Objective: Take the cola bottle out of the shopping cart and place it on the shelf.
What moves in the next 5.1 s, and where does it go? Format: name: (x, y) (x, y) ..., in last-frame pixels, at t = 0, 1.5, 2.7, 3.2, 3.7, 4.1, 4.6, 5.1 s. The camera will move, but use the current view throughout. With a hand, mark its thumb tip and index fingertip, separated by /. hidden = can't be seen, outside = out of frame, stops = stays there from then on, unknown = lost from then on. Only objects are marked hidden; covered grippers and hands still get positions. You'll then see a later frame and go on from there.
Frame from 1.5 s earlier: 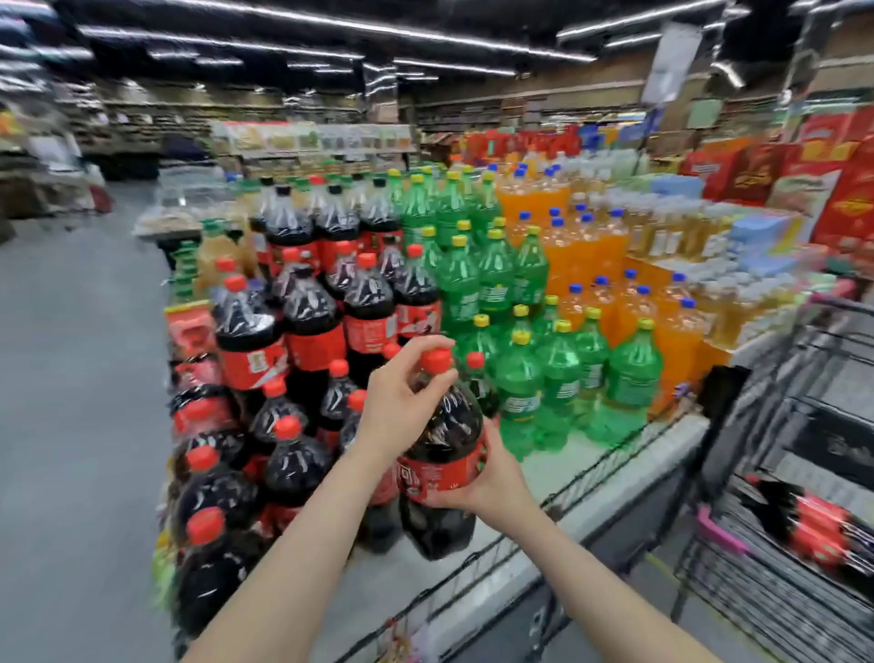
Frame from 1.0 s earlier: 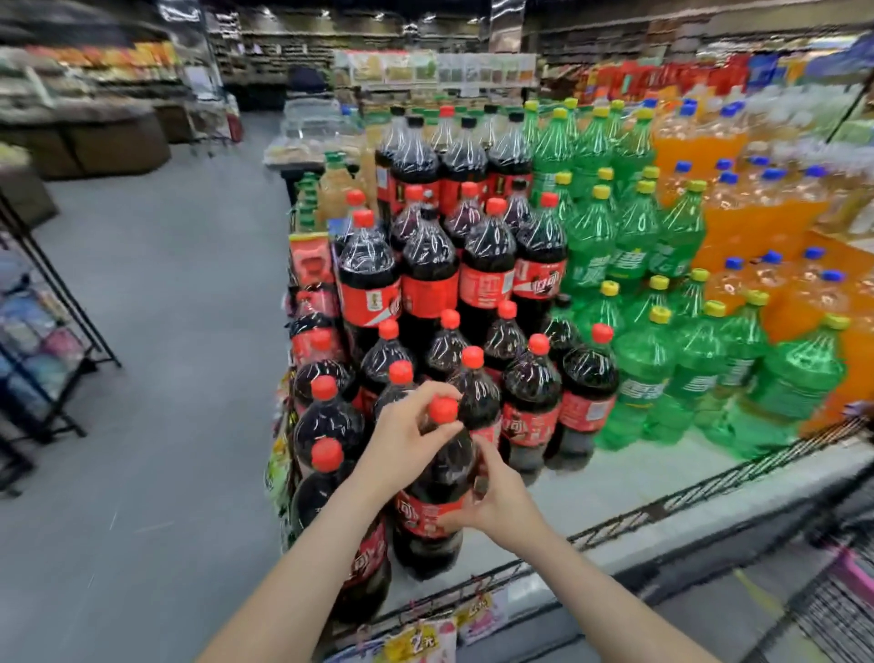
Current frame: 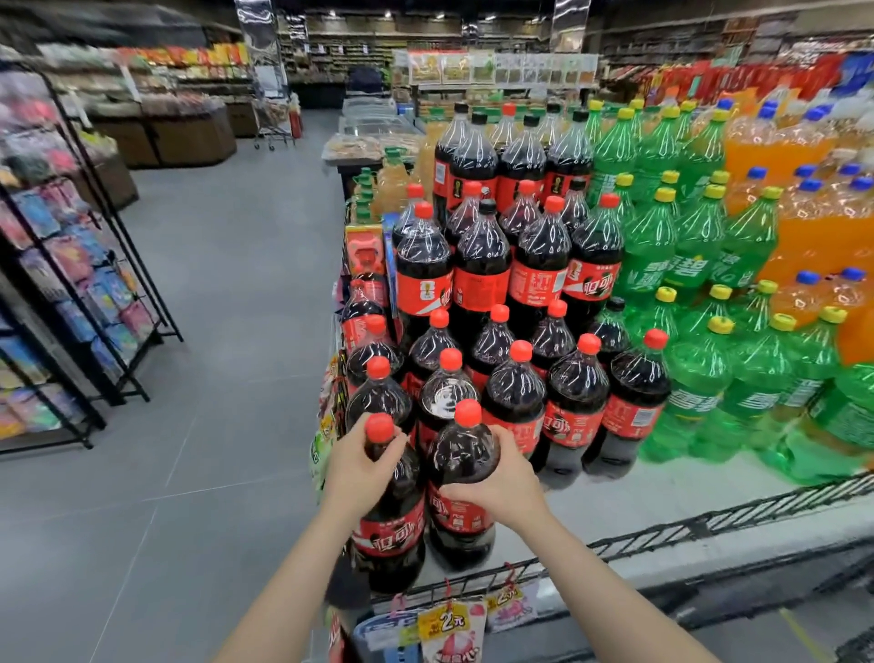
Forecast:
left hand: (407, 435)/(398, 434) outside outside outside outside outside outside outside
right hand: (439, 486)/(479, 427) outside outside outside outside outside outside outside

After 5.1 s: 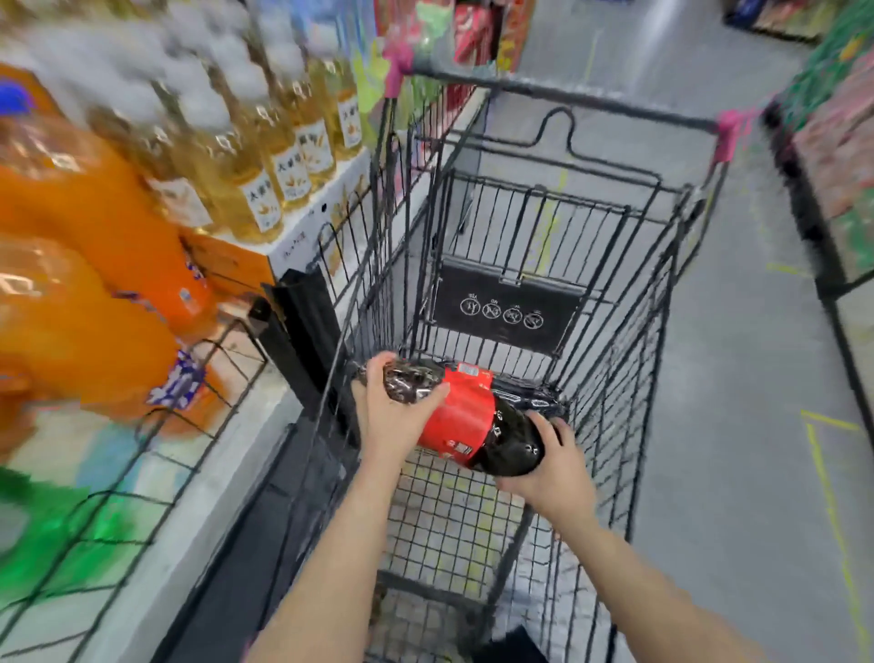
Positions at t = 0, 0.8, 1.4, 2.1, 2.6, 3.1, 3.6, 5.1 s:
large black-capped cola bottle: (459, 417) outside hidden hidden hidden hidden hidden hidden
right hand: (491, 482)/(526, 410) outside unknown

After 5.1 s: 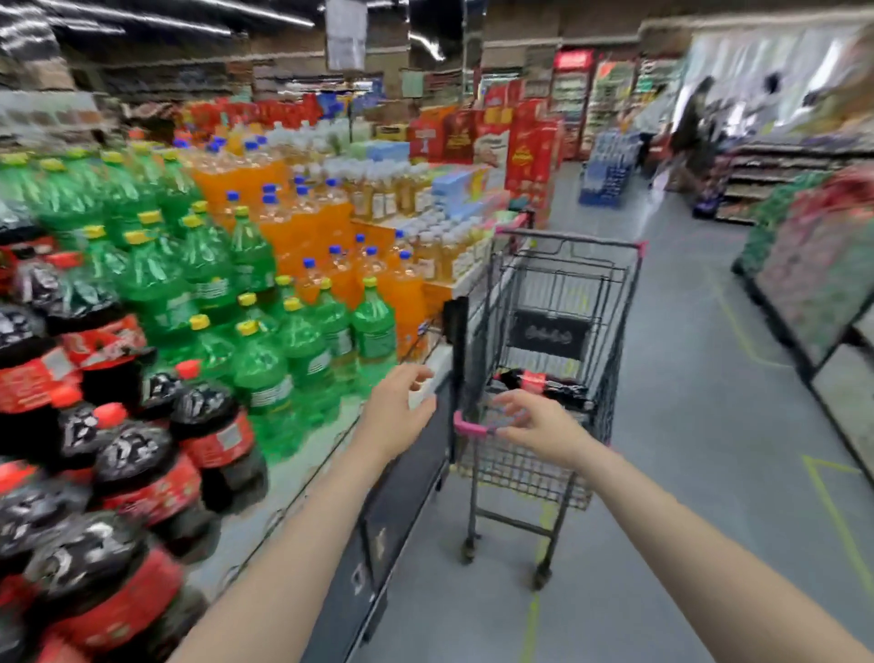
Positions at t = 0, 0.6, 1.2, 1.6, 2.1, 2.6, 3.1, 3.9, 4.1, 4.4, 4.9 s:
large red-capped cola bottle: (544, 387) (544, 387) (544, 387) (544, 387) (544, 387) (538, 385) (537, 362) (562, 294) (571, 299) (567, 307) (535, 382)
left hand: (429, 395)/(431, 375) (592, 345)/(592, 331) (558, 312)/(558, 302) (548, 315)/(546, 306) (532, 344)/(516, 337) (529, 374)/(508, 368) (533, 348)/(512, 340) (544, 264)/(514, 247) (544, 260)/(508, 247) (540, 263)/(505, 249) (457, 317)/(455, 299)
right hand: (497, 429)/(494, 402) (665, 376)/(657, 355) (610, 329)/(610, 316) (586, 320)/(589, 312) (556, 347)/(570, 343) (552, 381)/(568, 375) (551, 363)/(568, 361) (584, 313)/(598, 306) (595, 321)/(604, 312) (593, 340)/(606, 318) (567, 427)/(584, 386)

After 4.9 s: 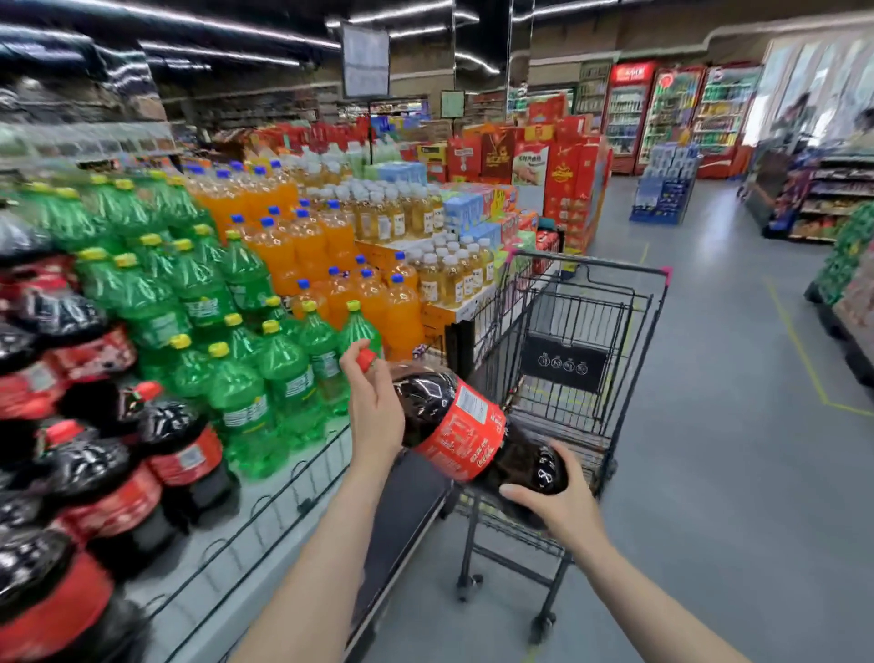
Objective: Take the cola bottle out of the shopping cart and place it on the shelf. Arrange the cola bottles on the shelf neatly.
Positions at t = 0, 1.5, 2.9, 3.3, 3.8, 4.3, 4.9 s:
large red-capped cola bottle: (467, 433) (22, 519) (127, 524) stops
left hand: (380, 358)/(377, 338) (1, 414)/outside (43, 520)/(44, 492) (38, 520)/(22, 518) (15, 502)/(18, 468) outside unknown
right hand: (499, 488)/(541, 439) outside/(64, 452) (76, 540)/(115, 467) (73, 536)/(130, 465) (81, 517)/(127, 443) outside outside

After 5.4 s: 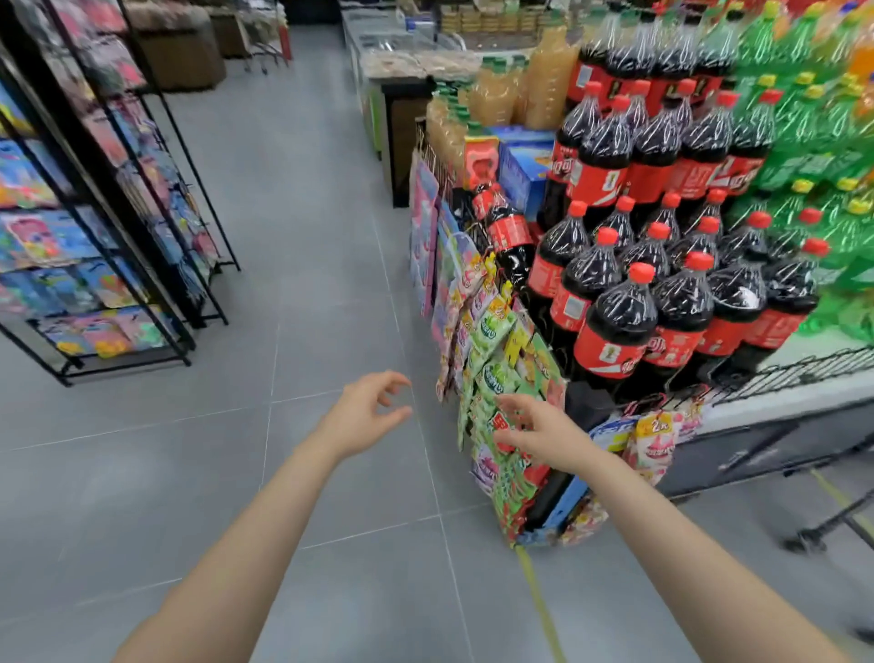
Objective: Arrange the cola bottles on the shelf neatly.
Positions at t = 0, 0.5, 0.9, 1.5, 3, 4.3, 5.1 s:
red-capped cola bottle: (511, 238) (511, 238) (511, 238) (502, 236) (533, 253) (539, 258) (539, 258)
red-capped cola bottle: (489, 202) (489, 202) (489, 202) (489, 202) (489, 202) (489, 202) (479, 218)
left hand: (406, 409)/(407, 386) (406, 283)/(408, 267) (411, 215)/(414, 202) (466, 189)/(480, 180) (514, 212)/(551, 203) (496, 152)/(509, 144) (473, 155)/(481, 147)
right hand: (491, 431)/(491, 392) (453, 294)/(458, 274) (449, 221)/(457, 210) (484, 185)/(500, 179) (539, 180)/(554, 180) (501, 149)/(517, 143) (475, 171)/(485, 173)

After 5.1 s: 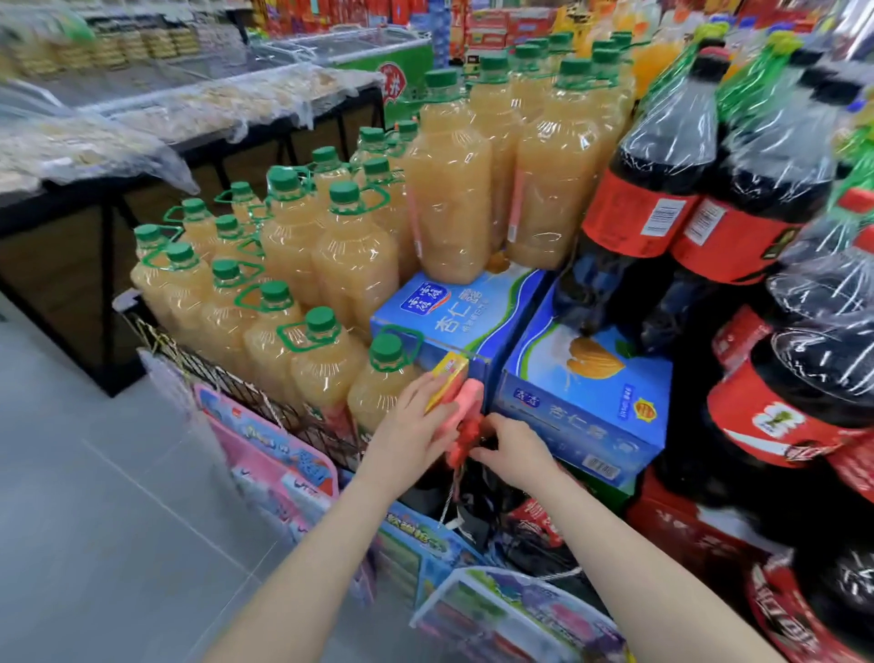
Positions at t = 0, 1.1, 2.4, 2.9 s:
red-capped cola bottle: (526, 519) (719, 554) (706, 549) (713, 550)
left hand: (455, 426)/(462, 401) (771, 605)/(718, 468) (763, 604)/(734, 477) (778, 616)/(736, 465)
right hand: (468, 448)/(477, 431) (759, 498)/(779, 490) outside outside

